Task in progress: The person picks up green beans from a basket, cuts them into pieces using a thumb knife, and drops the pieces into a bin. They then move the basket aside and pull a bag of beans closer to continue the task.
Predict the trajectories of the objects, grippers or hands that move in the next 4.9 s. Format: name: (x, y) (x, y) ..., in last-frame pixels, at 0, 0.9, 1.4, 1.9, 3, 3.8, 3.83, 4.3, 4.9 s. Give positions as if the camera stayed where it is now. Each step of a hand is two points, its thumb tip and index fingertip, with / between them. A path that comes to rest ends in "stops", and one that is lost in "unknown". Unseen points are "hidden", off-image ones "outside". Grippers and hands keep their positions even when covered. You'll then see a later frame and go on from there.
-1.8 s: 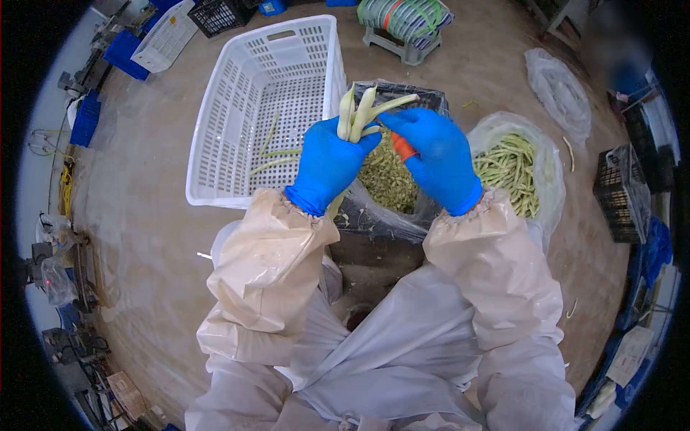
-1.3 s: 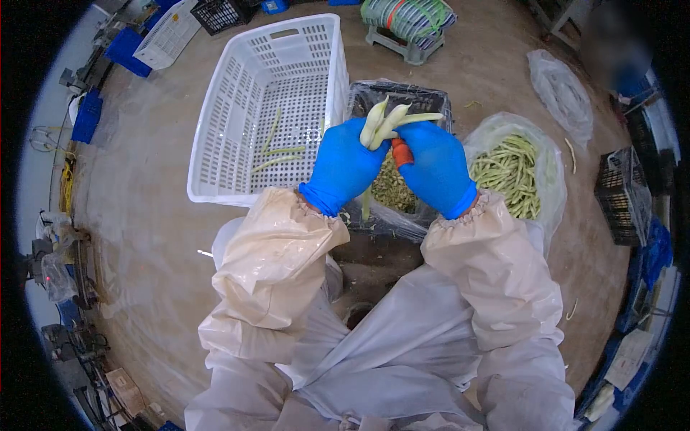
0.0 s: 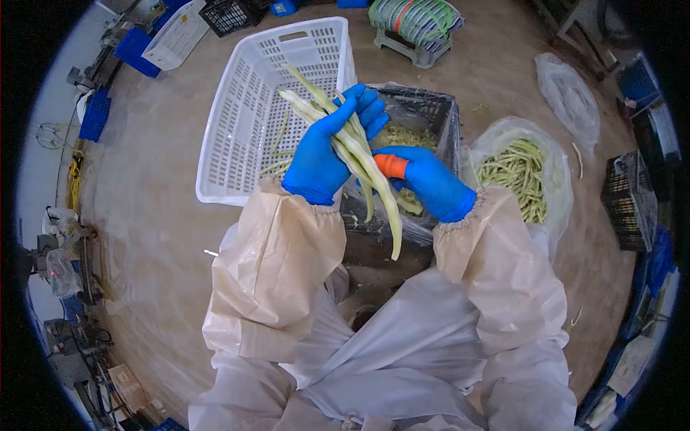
bunch of green beans: (347, 142) (375, 136) (349, 126) (371, 130) (284, 133) (356, 128) (349, 126) (248, 129) (342, 139)
orange thumb knife: (390, 166) (421, 123) (429, 131) (416, 151) (417, 159) (422, 140) (420, 139) (429, 132) (400, 158)
left hand: (347, 102)/(360, 88) (403, 147)/(399, 133) (384, 128)/(383, 118) (394, 136)/(389, 120) (275, 85)/(283, 80) (389, 129)/(383, 122) (386, 126)/(381, 122) (249, 93)/(249, 78) (337, 97)/(350, 82)
right hand: (380, 162)/(369, 162) (417, 139)/(402, 135) (420, 123)/(410, 110) (412, 146)/(409, 133) (412, 153)/(398, 148) (412, 136)/(403, 131) (412, 134)/(402, 130) (427, 123)/(429, 106) (392, 155)/(378, 152)

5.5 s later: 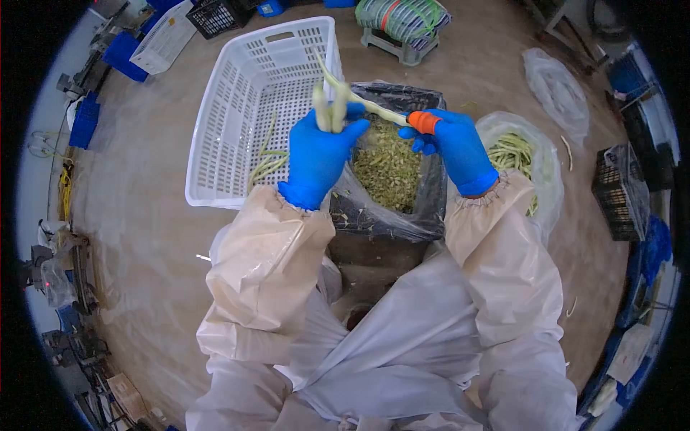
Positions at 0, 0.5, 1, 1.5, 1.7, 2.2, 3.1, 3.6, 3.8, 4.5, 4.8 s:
bunch of green beans: (330, 119) (360, 134) (359, 133) (319, 136) (280, 129) (223, 132) (320, 121) (371, 140) (293, 111) (283, 134) (330, 138)
orange thumb knife: (423, 122) (418, 124) (406, 143) (417, 132) (418, 133) (453, 106) (410, 137) (397, 153) (405, 139) (384, 151) (375, 166)
left hand: (364, 121)/(360, 112) (367, 139)/(358, 129) (371, 141)/(356, 130) (338, 100)/(342, 94) (267, 84)/(276, 77) (179, 108)/(194, 96) (351, 123)/(346, 116) (376, 139)/(367, 132) (327, 96)/(327, 97) (275, 88)/(282, 92) (326, 97)/(342, 108)
right hand: (418, 117)/(405, 121) (410, 122)/(405, 116) (404, 136)/(401, 128) (406, 128)/(390, 122) (407, 127)/(391, 123) (439, 103)/(430, 94) (405, 135)/(402, 126) (395, 146)/(390, 137) (400, 134)/(395, 129) (376, 150)/(371, 138) (365, 163)/(360, 161)

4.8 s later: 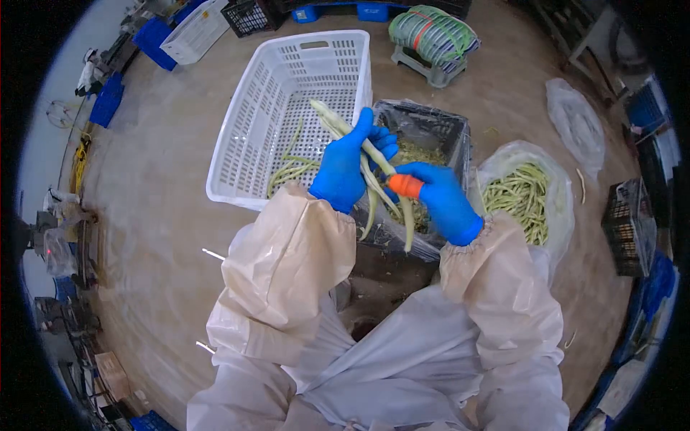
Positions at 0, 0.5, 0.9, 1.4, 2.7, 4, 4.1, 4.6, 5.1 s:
bunch of green beans: (364, 153) (352, 129) (399, 151) (389, 151) (281, 127) (385, 139) (392, 141) (405, 156) (230, 129)
orange thumb knife: (404, 185) (413, 177) (447, 157) (463, 146) (468, 145) (439, 164) (436, 168) (432, 172) (461, 145)
left hand: (365, 114)/(378, 126) (386, 129)/(383, 118) (404, 165)/(392, 151) (413, 158)/(408, 150) (267, 91)/(275, 80) (412, 148)/(409, 130) (411, 150)/(406, 132) (416, 158)/(413, 143) (210, 89)/(216, 83)
right hand: (396, 181)/(390, 179) (410, 170)/(408, 159) (446, 154)/(440, 134) (456, 141)/(444, 136) (459, 141)/(454, 131) (437, 159)/(435, 150) (434, 164)/(430, 150) (430, 166)/(430, 153) (459, 142)/(459, 138)

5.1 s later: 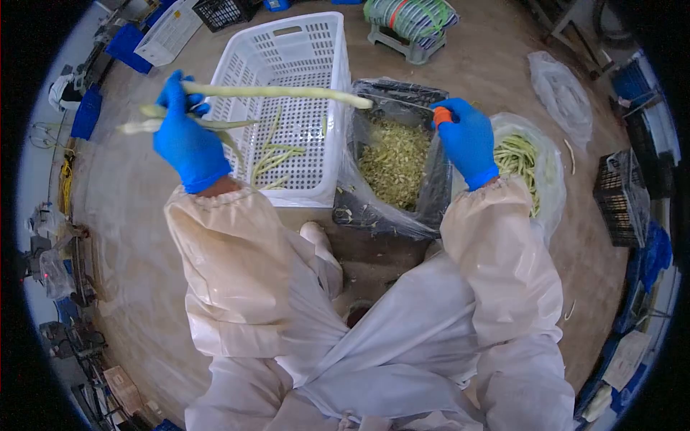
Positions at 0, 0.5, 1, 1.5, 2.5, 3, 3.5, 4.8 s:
bunch of green beans: (199, 121) (168, 135) (320, 130) (377, 134) (267, 110) (308, 121) (378, 120) (264, 87)
orange thumb knife: (442, 116) (475, 114) (425, 120) (411, 147) (470, 108) (409, 139) (416, 150) (439, 123)
left hand: (175, 84)/(182, 76) (151, 104)/(154, 104) (344, 106)/(352, 92) (400, 145)/(394, 142) (230, 75)/(252, 61) (277, 76)/(302, 66) (392, 129)/(392, 110) (279, 66)/(281, 64)
right hand: (439, 113)/(440, 110) (472, 115)/(473, 107) (418, 116)/(414, 96) (412, 141)/(403, 131) (463, 103)/(461, 91) (401, 134)/(385, 130) (417, 143)/(413, 137) (438, 114)/(438, 94)

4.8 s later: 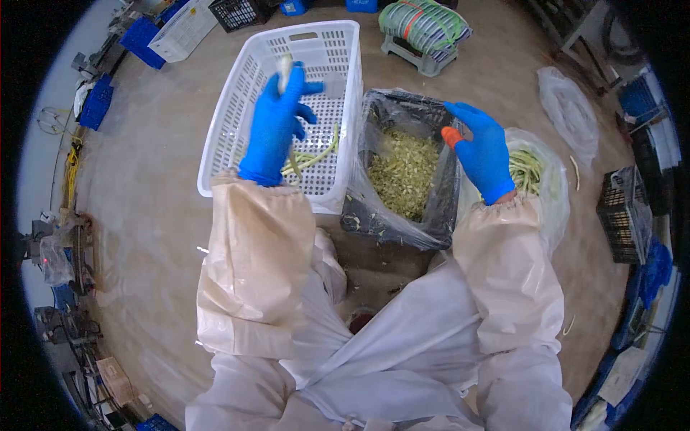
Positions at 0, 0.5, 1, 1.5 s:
bunch of green beans: (285, 92) (402, 132) (400, 147) (383, 131)
orange thumb knife: (452, 137) (440, 144) (426, 157) (434, 144)
left hand: (302, 72)/(302, 70) (403, 138)/(404, 128) (403, 153)/(406, 140) (384, 110)/(380, 100)
right hand: (451, 128)/(452, 109) (436, 136)/(428, 113) (423, 152)/(421, 146) (428, 136)/(423, 131)

